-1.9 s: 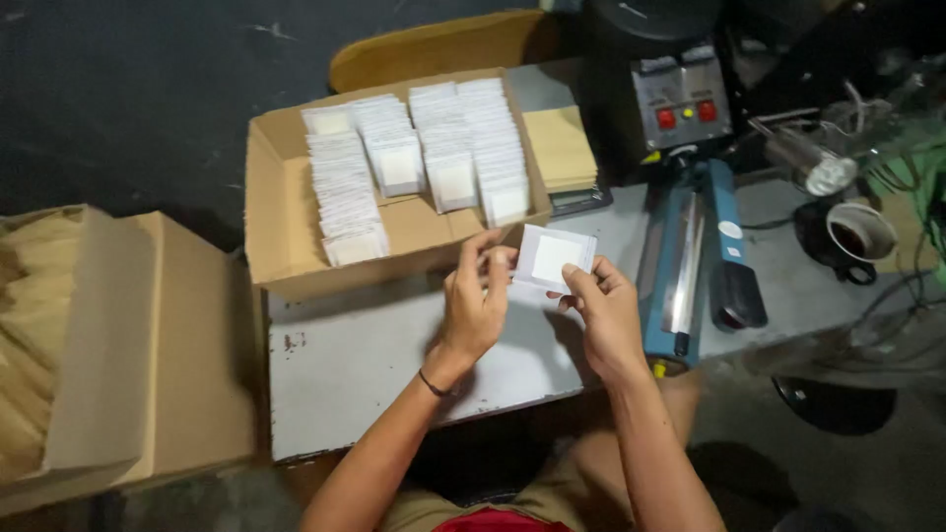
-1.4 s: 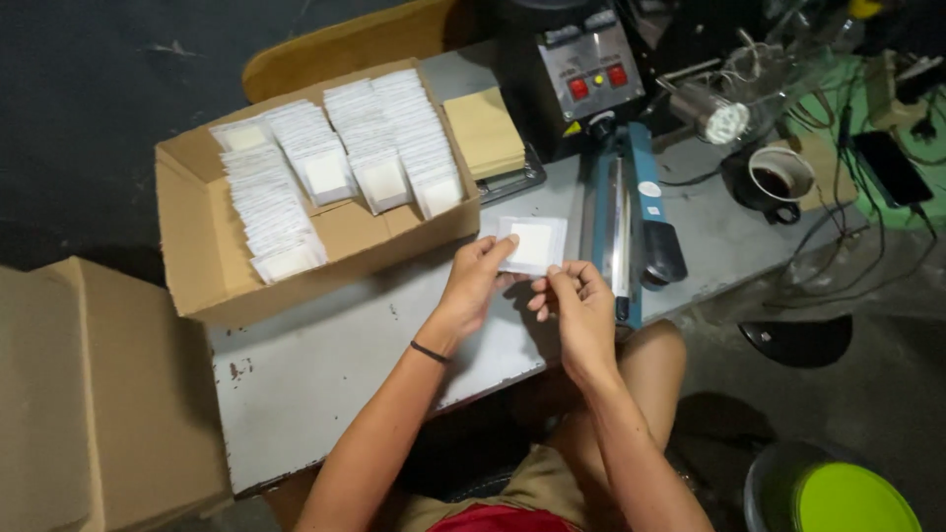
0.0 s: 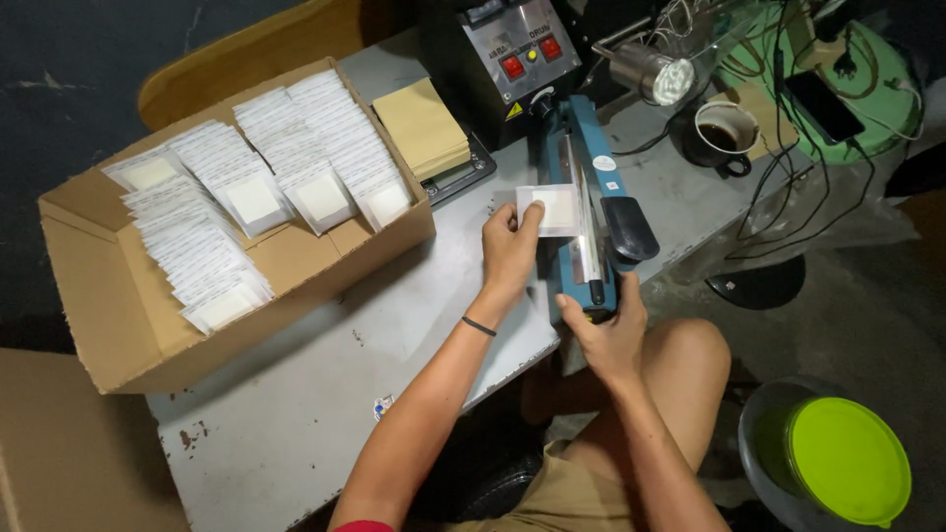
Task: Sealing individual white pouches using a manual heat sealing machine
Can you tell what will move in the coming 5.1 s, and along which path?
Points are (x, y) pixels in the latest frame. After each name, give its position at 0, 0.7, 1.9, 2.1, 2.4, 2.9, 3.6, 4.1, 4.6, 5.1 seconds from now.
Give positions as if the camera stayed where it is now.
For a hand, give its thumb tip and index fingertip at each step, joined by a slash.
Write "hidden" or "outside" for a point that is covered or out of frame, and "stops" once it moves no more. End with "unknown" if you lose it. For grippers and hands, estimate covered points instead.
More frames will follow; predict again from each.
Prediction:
blue heat sealer arm with black handle: (608, 177) (608, 177) (609, 180) (604, 190) (598, 206) (598, 206) (597, 207) (598, 207) (604, 195) (613, 180)
right hand: (557, 302)/(604, 267) (557, 299)/(602, 268) (585, 287)/(630, 229) (582, 293)/(612, 252) (570, 306)/(601, 273) (567, 306)/(600, 278) (555, 298)/(599, 282) (559, 298)/(600, 282) (613, 287)/(613, 262) (638, 259)/(630, 233)

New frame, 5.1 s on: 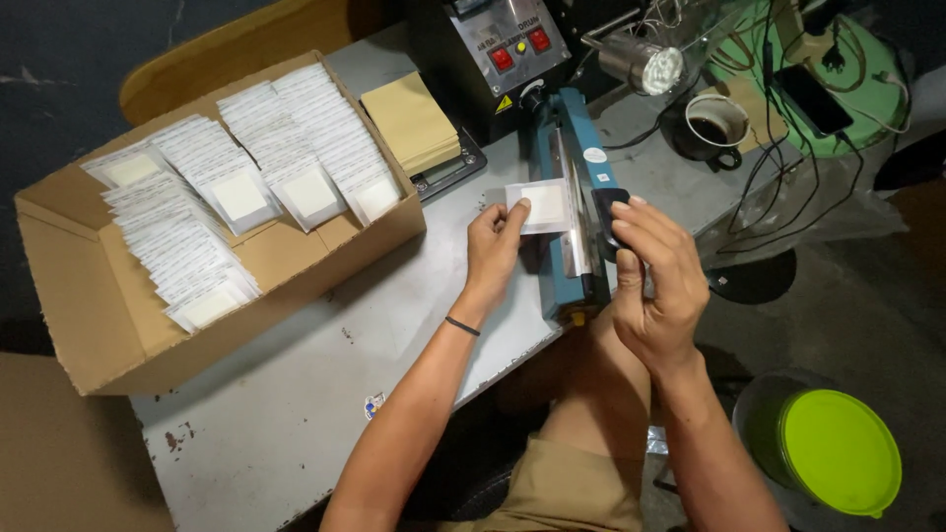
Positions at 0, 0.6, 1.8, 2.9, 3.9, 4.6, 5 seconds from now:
small white pouch: (538, 207) (525, 210) (397, 292) (407, 273) (396, 286) (257, 238) (263, 211)
left hand: (524, 204)/(522, 225) (505, 205)/(515, 216) (380, 262)/(386, 270) (396, 271)/(392, 265) (410, 318)/(393, 302) (234, 263)/(232, 263) (244, 231)/(238, 232)
right hand: (620, 247)/(612, 221) (570, 302)/(559, 322) (420, 256)/(419, 263) (409, 261)/(409, 275) (416, 290)/(419, 284) (292, 233)/(303, 228) (299, 198)/(300, 191)

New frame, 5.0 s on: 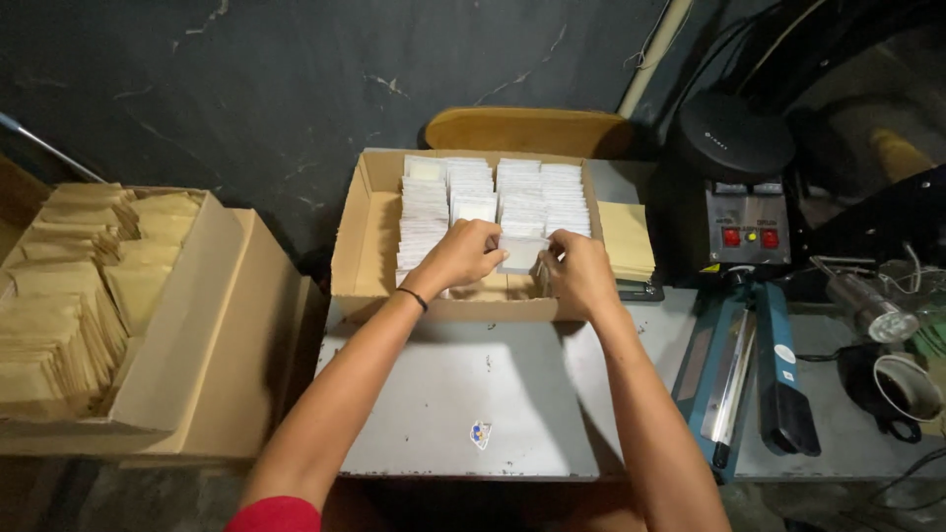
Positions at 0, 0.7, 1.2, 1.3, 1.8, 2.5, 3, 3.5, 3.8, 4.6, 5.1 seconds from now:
left hand: (501, 258)/(496, 256) (504, 241)/(505, 243) (501, 237)/(504, 235) (503, 237)/(504, 235) (502, 240)/(501, 237) (469, 217)/(472, 209) (462, 228)/(463, 212) (458, 221)/(463, 218) stops
right hand: (548, 257)/(549, 253) (515, 271)/(513, 281) (518, 279)/(515, 264) (516, 277)/(512, 263) (518, 279)/(515, 260) (516, 270)/(510, 267) (474, 245)/(476, 225) (481, 224)/(483, 200) (480, 222)/(486, 195) (478, 217)/(484, 198) (481, 196)/(486, 197)

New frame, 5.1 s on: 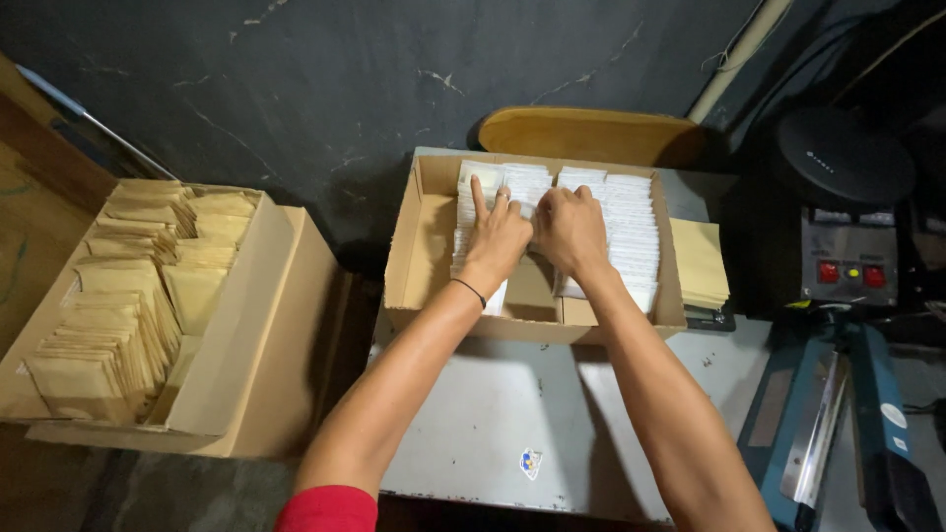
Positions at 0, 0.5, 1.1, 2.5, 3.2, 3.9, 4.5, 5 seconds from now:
small white pouch: (529, 219) (595, 241) (758, 408) (886, 462) (857, 451) (864, 458) (873, 464) (862, 458)
blue heat sealer arm with black handle: (894, 430) (894, 430) (894, 430) (894, 430) (894, 430) (894, 430) (917, 450) (876, 454)
left hand: (518, 232)/(520, 230) (578, 252)/(552, 214) (668, 371)/(682, 370) (807, 412)/(790, 422) (790, 418)/(775, 427) stops
right hand: (541, 214)/(546, 215) (621, 224)/(620, 226) (704, 380)/(694, 379) (822, 523)/outside (787, 500)/(856, 513) (800, 514)/(881, 505) outside outside

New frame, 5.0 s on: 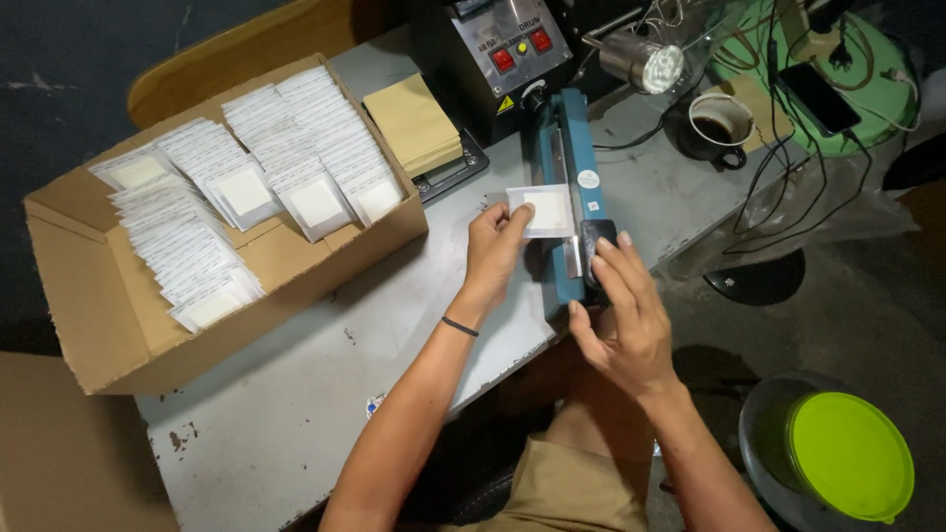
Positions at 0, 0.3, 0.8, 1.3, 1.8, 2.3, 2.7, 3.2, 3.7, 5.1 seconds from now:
small white pouch: (540, 211) (539, 212) (540, 214) (544, 215) (544, 214) (542, 214) (544, 213) (521, 212) (443, 259) (417, 280)
blue heat sealer arm with black handle: (590, 194) (587, 197) (587, 199) (588, 198) (588, 198) (588, 196) (602, 170) stops
left hand: (530, 211)/(530, 224) (528, 214)/(527, 226) (518, 199)/(531, 211) (508, 206)/(533, 211) (512, 205)/(534, 211) (533, 211)/(531, 229) (530, 211)/(527, 230) (504, 208)/(505, 230) (436, 256)/(435, 251) (388, 249)/(400, 257)
right hand: (569, 298)/(594, 258) (562, 297)/(591, 264) (551, 297)/(590, 271) (550, 290)/(591, 272) (551, 289)/(591, 273) (561, 283)/(593, 268) (577, 245)/(627, 206) (507, 304)/(521, 275) (475, 234)/(472, 237) (435, 265)/(437, 277)

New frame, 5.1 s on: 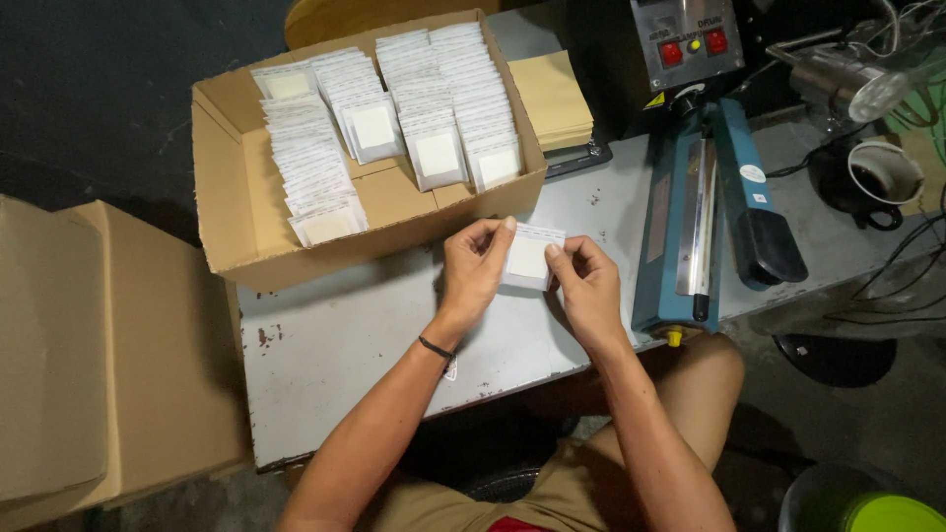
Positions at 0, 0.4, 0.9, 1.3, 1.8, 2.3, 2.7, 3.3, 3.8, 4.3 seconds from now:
small white pouch: (531, 256) (550, 247) (560, 245) (549, 252) (550, 252) (559, 255) (601, 232) (673, 212) stops
left hand: (517, 217)/(524, 228) (541, 256)/(534, 242) (530, 255)/(539, 246) (539, 248)/(537, 241) (544, 241)/(541, 239) (550, 244)/(550, 244) (595, 217)/(592, 225) (668, 204)/(657, 216) stops
right hand: (550, 246)/(548, 258) (567, 240)/(567, 247) (569, 247)/(567, 259) (563, 254)/(563, 264) (598, 246)/(583, 253) (593, 274)/(581, 289) (655, 316)/(664, 311) (657, 303)/(738, 263) stops

